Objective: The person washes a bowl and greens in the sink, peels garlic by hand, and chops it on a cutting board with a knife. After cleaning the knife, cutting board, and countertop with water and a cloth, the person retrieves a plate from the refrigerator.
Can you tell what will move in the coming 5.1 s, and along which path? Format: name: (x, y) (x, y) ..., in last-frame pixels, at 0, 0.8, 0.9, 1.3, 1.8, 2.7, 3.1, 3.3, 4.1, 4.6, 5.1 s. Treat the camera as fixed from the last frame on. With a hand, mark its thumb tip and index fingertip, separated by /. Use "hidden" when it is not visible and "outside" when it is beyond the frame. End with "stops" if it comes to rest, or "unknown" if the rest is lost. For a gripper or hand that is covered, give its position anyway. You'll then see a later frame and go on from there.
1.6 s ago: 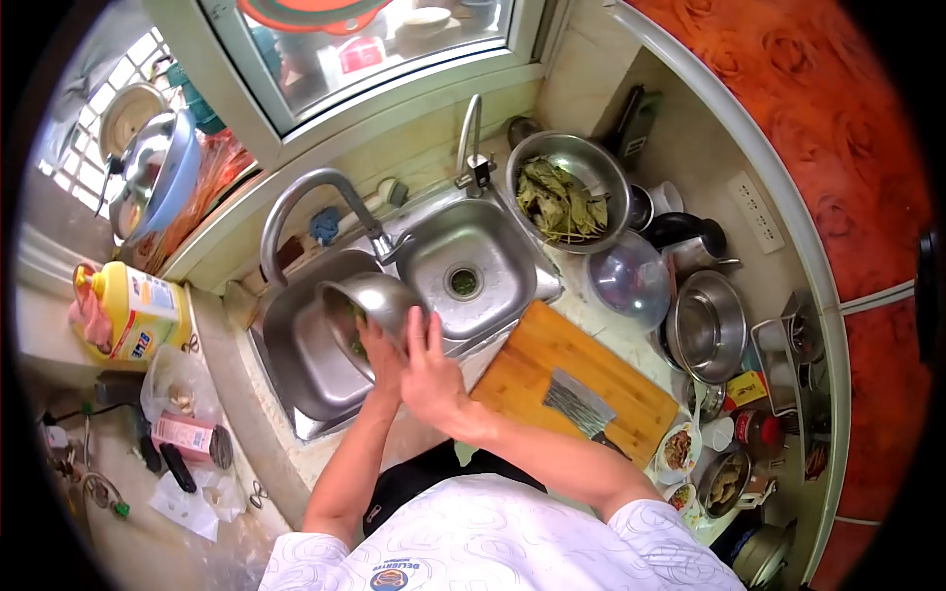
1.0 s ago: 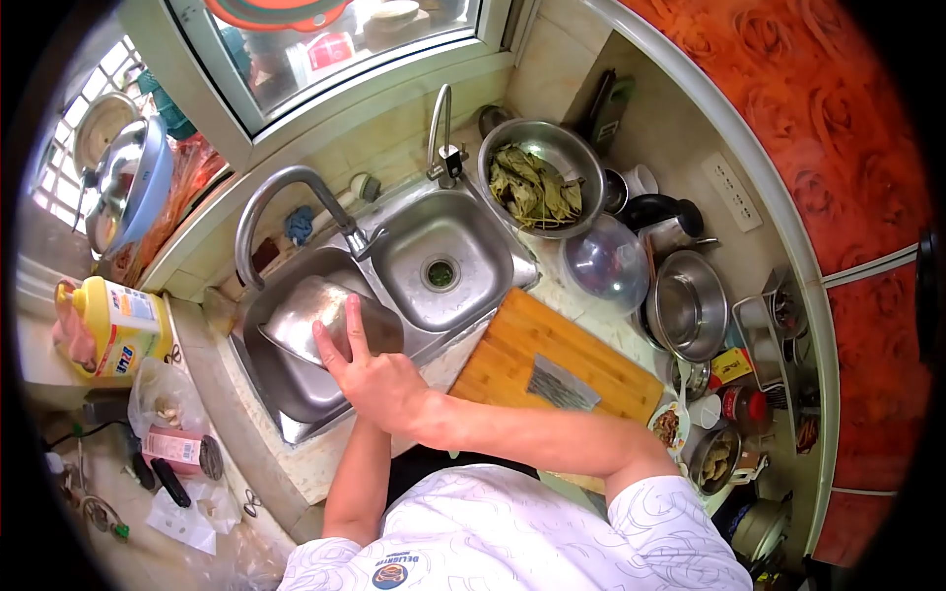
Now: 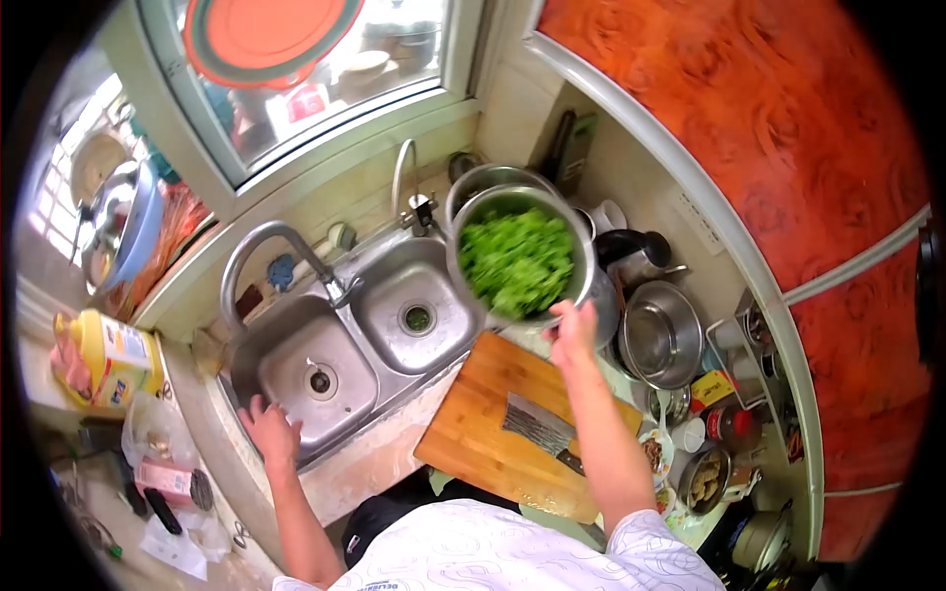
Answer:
steel bowl of leafy greens: (520, 254) (536, 209) stops
cleaver with dark handle: (545, 430) (545, 430) (545, 430) (545, 430) (551, 427) (566, 431) (533, 424) stops
garlic bulb: (157, 442) (157, 442) (157, 442) (157, 442) (157, 442) (157, 442) (157, 442) (156, 437) (153, 412) (253, 394) (285, 394)
left hand: (294, 410)/(273, 397) (341, 423)/(335, 411) (345, 416)/(340, 403) (353, 406)/(358, 396) (390, 447)/(382, 434) (332, 381)/(321, 366) (213, 406)/(215, 405) (153, 439)/(153, 435) (147, 420)/(148, 417) (250, 403)/(249, 393) (280, 403)/(278, 388)
right hand: (558, 305)/(566, 295) (561, 238)/(560, 251) (564, 241)/(565, 254) (584, 281)/(583, 283) (573, 461)/(581, 451) (581, 471)/(582, 467) (552, 463)/(562, 452) (551, 463)/(562, 451) (328, 458)/(328, 454) (263, 411)/(259, 396) (296, 391)/(291, 398)

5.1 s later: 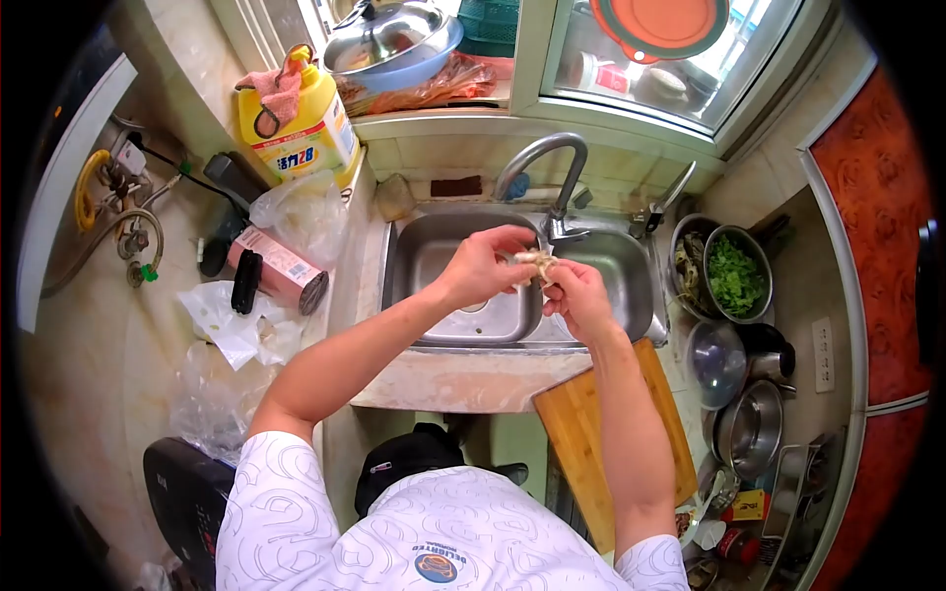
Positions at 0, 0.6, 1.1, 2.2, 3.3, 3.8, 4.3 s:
cleaver with dark handle: (636, 430) (636, 430) (636, 430) (636, 430) (636, 430) (636, 430) (641, 454)
garlic bulb: (532, 263) (503, 272) (297, 210) hidden hidden hidden hidden
garlic cloves: hidden hidden (533, 303) hidden (462, 242) (480, 303) (606, 428)
left hand: (531, 265)/(530, 255) (511, 256)/(513, 260) (302, 210)/(301, 206) (485, 230)/(496, 232) (463, 248)/(469, 251) (486, 309)/(491, 302) (600, 432)/(611, 421)
right hand: (550, 266)/(537, 269) (526, 275)/(515, 276) (539, 297)/(525, 291) (490, 203)/(473, 207) (558, 238)/(558, 242) (628, 432)/(639, 430) (615, 493)/(627, 493)

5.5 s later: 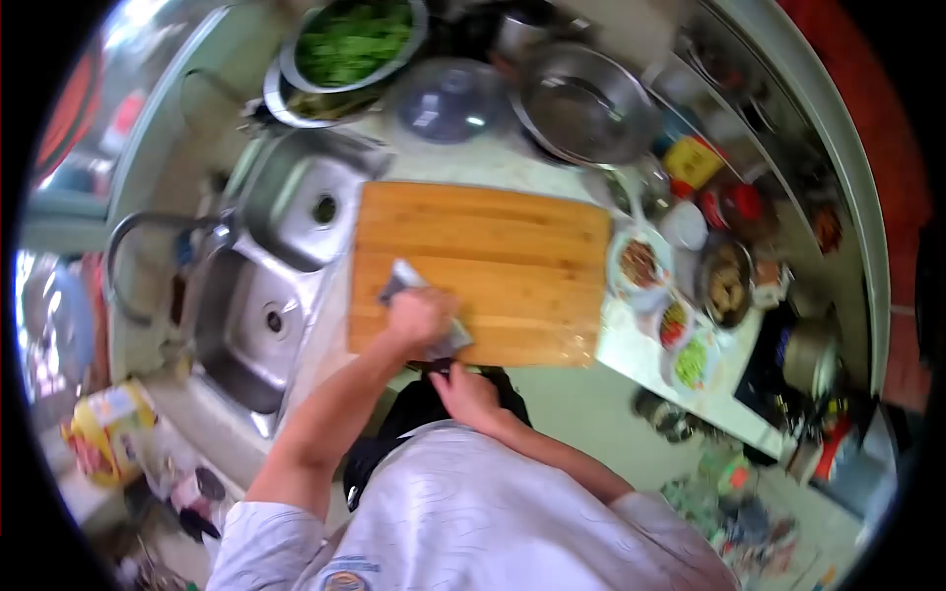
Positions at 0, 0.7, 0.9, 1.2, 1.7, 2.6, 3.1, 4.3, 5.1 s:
cleaver with dark handle: (429, 318) (494, 270) stops
garlic cloves: hidden (417, 305) (444, 312) (450, 317) (440, 327) (440, 313) (448, 305) (445, 320) (446, 326)
left hand: (450, 307)/(442, 308) (426, 310)/(418, 297) (442, 306)/(443, 298) (452, 320)/(449, 302) (445, 332)/(445, 323) (446, 322)/(446, 302) (441, 313)/(442, 297) (450, 327)/(441, 299) (436, 321)/(439, 308)
right hand: (436, 376)/(454, 377) (518, 325)/(533, 310) (485, 315)/(493, 292) (467, 315)/(463, 309) (462, 335)/(468, 332) (456, 323)/(460, 320) (464, 301)/(460, 305) (463, 315)/(464, 308) (453, 315)/(451, 318)

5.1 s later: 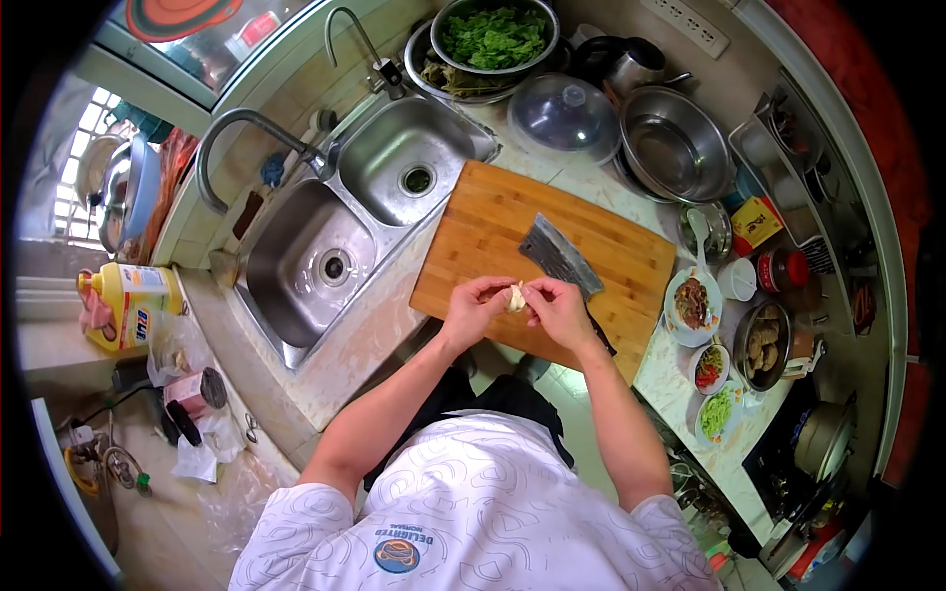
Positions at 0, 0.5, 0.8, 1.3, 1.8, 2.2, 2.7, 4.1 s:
right hand: (527, 288)/(522, 293) (526, 288)/(523, 294) (525, 286)/(523, 293) (521, 291)/(520, 293) (514, 295)/(514, 301) (522, 292)/(514, 303) (522, 291)/(515, 297) (527, 307)/(520, 311)

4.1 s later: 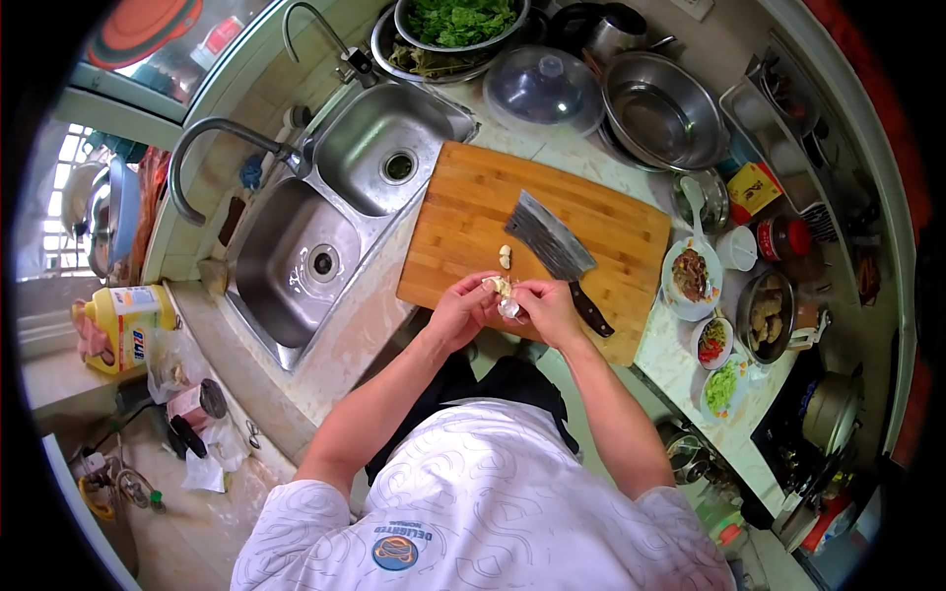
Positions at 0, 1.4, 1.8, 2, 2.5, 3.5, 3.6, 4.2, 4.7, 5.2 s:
garlic cloves: (503, 287) (505, 264) stops
papery garlic skins: (508, 307) (516, 300) (528, 302) (546, 308) (545, 321) (533, 335) (544, 351) (674, 490) (695, 488) (694, 484)
left hand: (486, 283)/(497, 274) (497, 286)/(507, 283) (490, 272)/(499, 267) (472, 268)/(473, 257) (483, 270)/(480, 268) (468, 283)/(469, 277) (474, 278)/(474, 272) (612, 416)/(617, 415) (677, 495)/(681, 496) (675, 494)/(679, 493)
right hand: (514, 291)/(507, 295) (524, 292)/(514, 293) (537, 301)/(527, 298) (554, 309)/(546, 305) (556, 320)/(548, 320) (540, 335)/(533, 335) (552, 351)/(546, 348) (673, 491)/(673, 492) (693, 489)/(692, 489) (697, 484)/(696, 482)

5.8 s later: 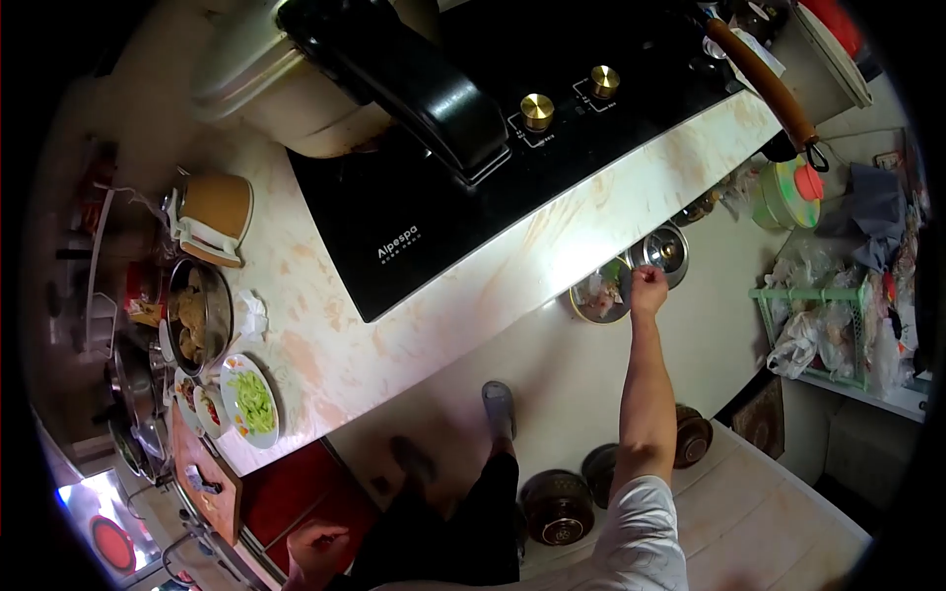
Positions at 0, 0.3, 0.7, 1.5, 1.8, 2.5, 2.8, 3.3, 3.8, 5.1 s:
left hand: (343, 537)/(343, 532) (351, 534)/(350, 526) (360, 536)/(361, 528) (269, 559)/(276, 559) (196, 563)/(199, 561) (203, 546)/(204, 542) (226, 579)/(225, 573) (215, 588)/(213, 581) (207, 580)/(205, 577) (209, 541)/(209, 538)
right hand: (637, 273)/(638, 271) (630, 280)/(628, 280) (652, 281)/(654, 276) (471, 473)/(420, 461) (209, 567)/(219, 578) (190, 571)/(195, 569) (209, 574)/(215, 576) (213, 579)/(222, 578) (209, 574)/(213, 577) (195, 511)/(191, 499)

